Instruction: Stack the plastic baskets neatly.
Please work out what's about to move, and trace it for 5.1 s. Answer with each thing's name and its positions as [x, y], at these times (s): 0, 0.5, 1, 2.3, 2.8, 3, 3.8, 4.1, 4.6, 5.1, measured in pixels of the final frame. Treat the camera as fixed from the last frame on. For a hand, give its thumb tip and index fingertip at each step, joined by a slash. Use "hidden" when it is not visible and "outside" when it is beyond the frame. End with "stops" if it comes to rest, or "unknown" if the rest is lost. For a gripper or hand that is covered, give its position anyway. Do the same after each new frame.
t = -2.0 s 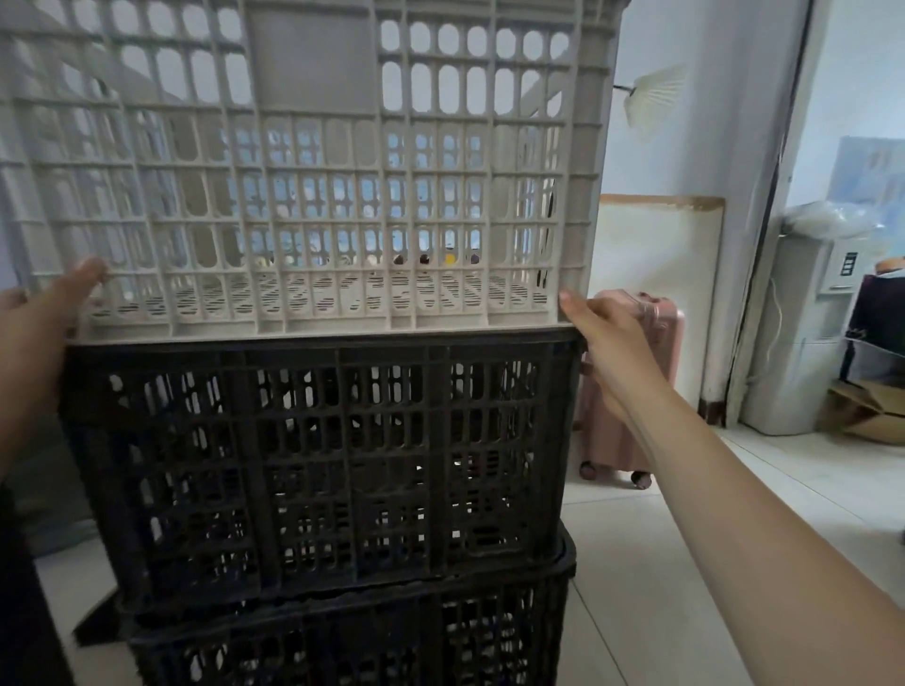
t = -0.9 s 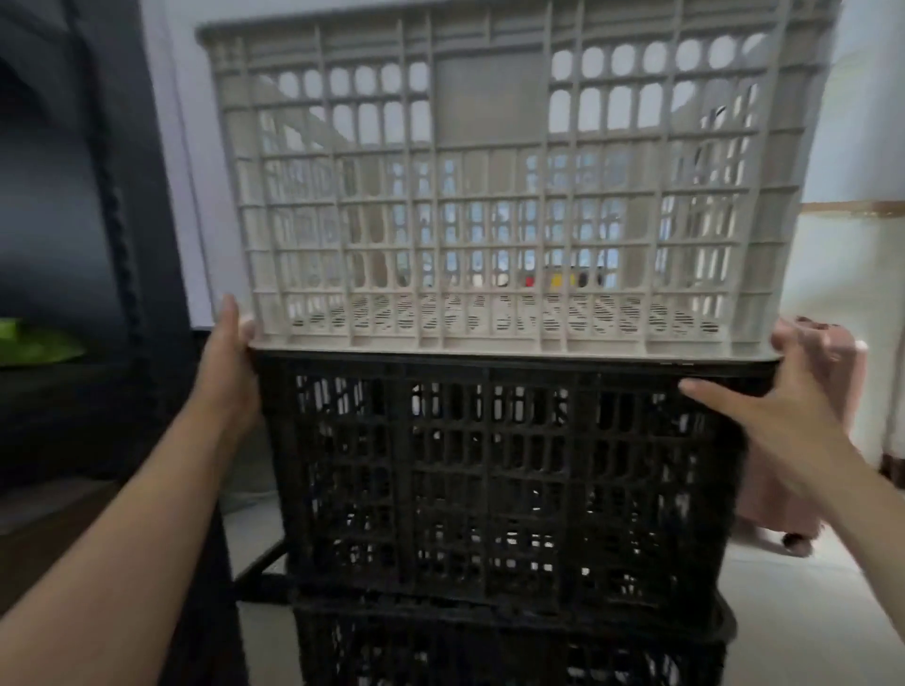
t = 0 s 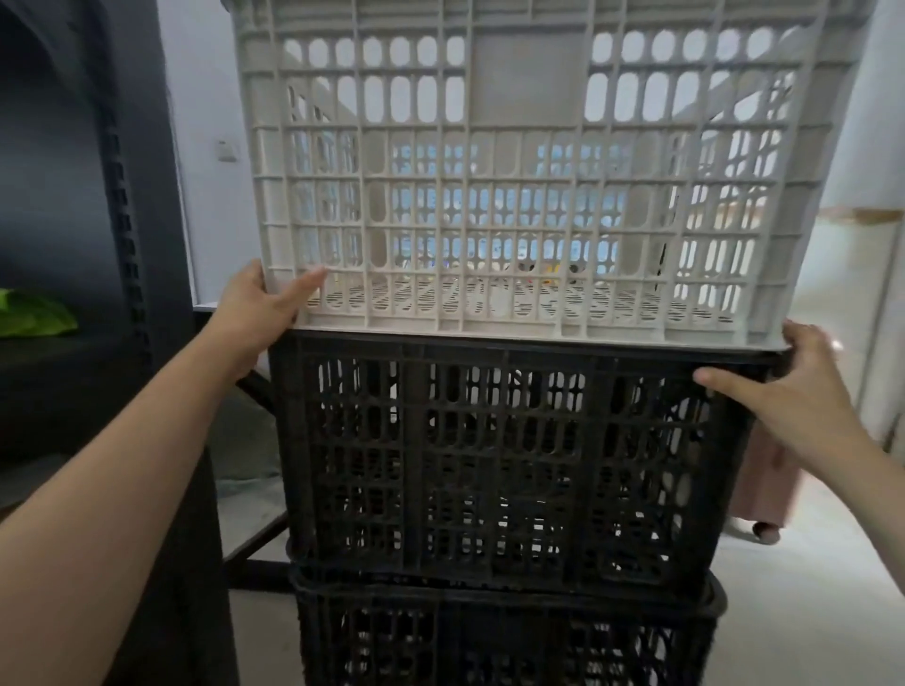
large white plastic basket: [530, 170] [507, 162] [503, 165] [517, 171] [524, 180] [523, 179] [521, 174] [518, 169] [515, 303] [515, 303]
black plastic basket: [509, 460] [509, 460] [509, 460] [509, 460] [509, 460] [509, 460] [509, 460] [509, 460] [494, 438] [498, 436]
black plastic basket: [502, 644] [502, 644] [502, 644] [502, 644] [502, 644] [502, 644] [502, 644] [502, 644] [502, 644] [512, 674]
left hand: [325, 260]/[305, 270] [314, 244]/[298, 270] [298, 249]/[285, 282] [313, 288]/[314, 264] [279, 283]/[320, 292] [273, 296]/[315, 290] [273, 297]/[295, 300] [264, 300]/[287, 308] [360, 542]/[308, 481] [356, 595]/[321, 486]
right hand: [696, 376]/[747, 315] [697, 377]/[747, 328] [736, 336]/[713, 313] [734, 290]/[718, 299] unknown

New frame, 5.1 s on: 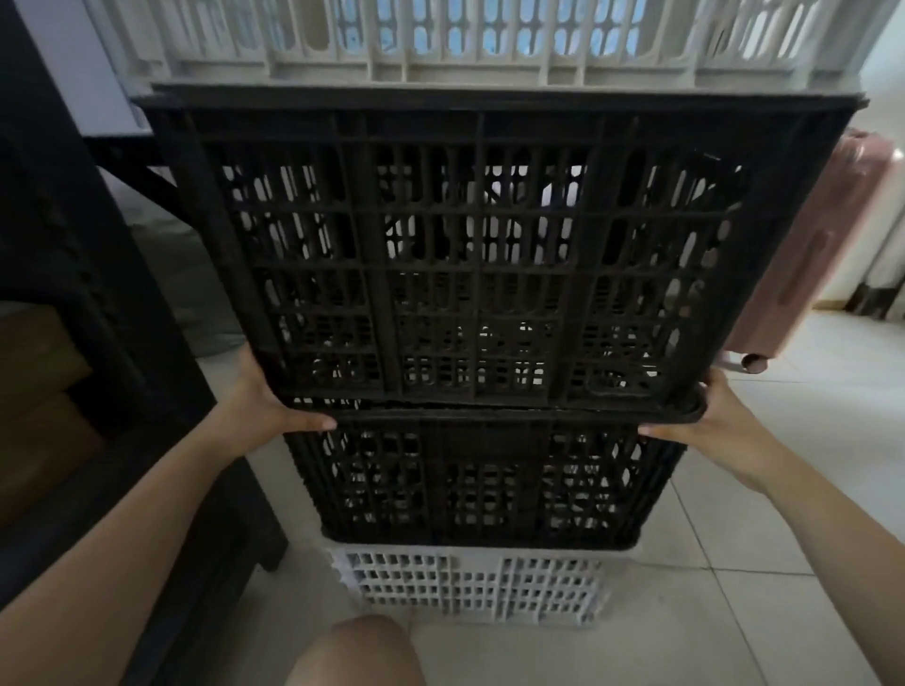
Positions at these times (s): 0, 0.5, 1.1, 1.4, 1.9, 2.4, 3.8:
black plastic basket: [478, 262] [491, 273] [479, 257] [483, 251] [483, 251] [489, 321] [486, 342]
left hand: [332, 422]/[283, 323] [331, 420]/[284, 356] [330, 423]/[275, 377] [364, 540]/[325, 477] [374, 560]/[360, 513] [360, 550]/[331, 493] [366, 554]/[338, 494]
right hand: [638, 434]/[671, 370] [638, 430]/[679, 368] [628, 453]/[686, 391] [590, 550]/[628, 494] [582, 566]/[613, 515] [586, 552]/[622, 495] [575, 555]/[589, 503]

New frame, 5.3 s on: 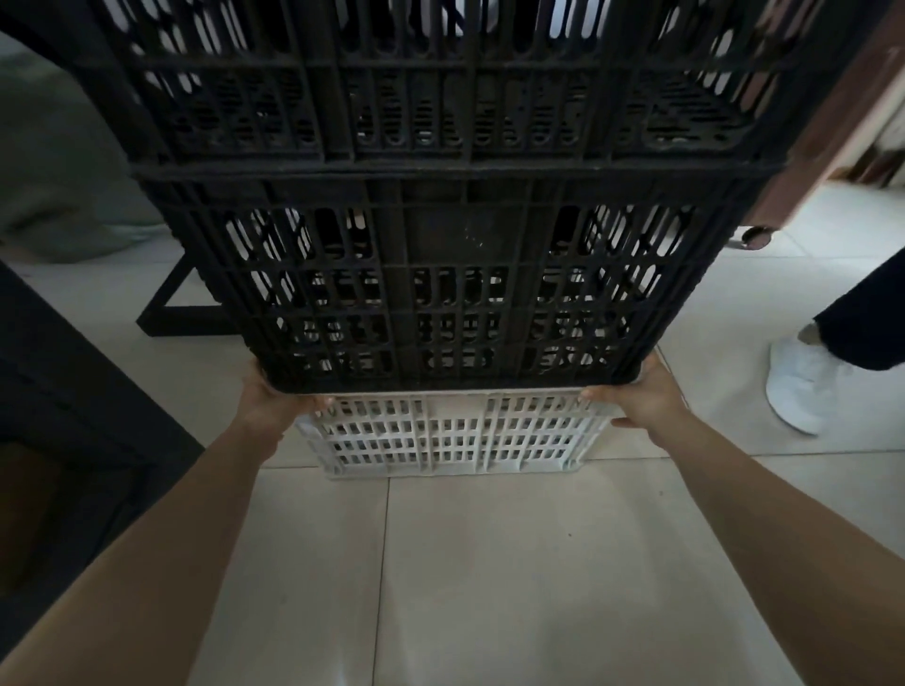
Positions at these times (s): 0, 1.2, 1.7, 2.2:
black plastic basket: [460, 283] outside stops

